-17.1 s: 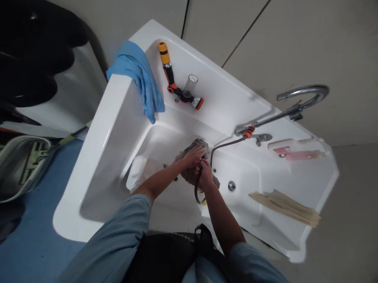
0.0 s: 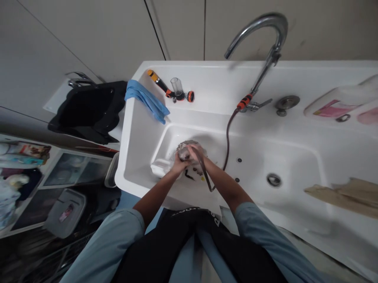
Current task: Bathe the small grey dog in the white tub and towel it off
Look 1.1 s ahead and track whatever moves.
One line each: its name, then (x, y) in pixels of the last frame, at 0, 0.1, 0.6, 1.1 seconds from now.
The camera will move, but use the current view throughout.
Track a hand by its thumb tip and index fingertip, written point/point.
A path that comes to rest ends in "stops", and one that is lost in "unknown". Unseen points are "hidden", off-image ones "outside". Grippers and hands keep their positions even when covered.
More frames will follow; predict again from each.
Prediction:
right hand: (187, 146)/(185, 150) (189, 147)/(187, 150) (184, 159)/(186, 152) (195, 153)/(192, 152)

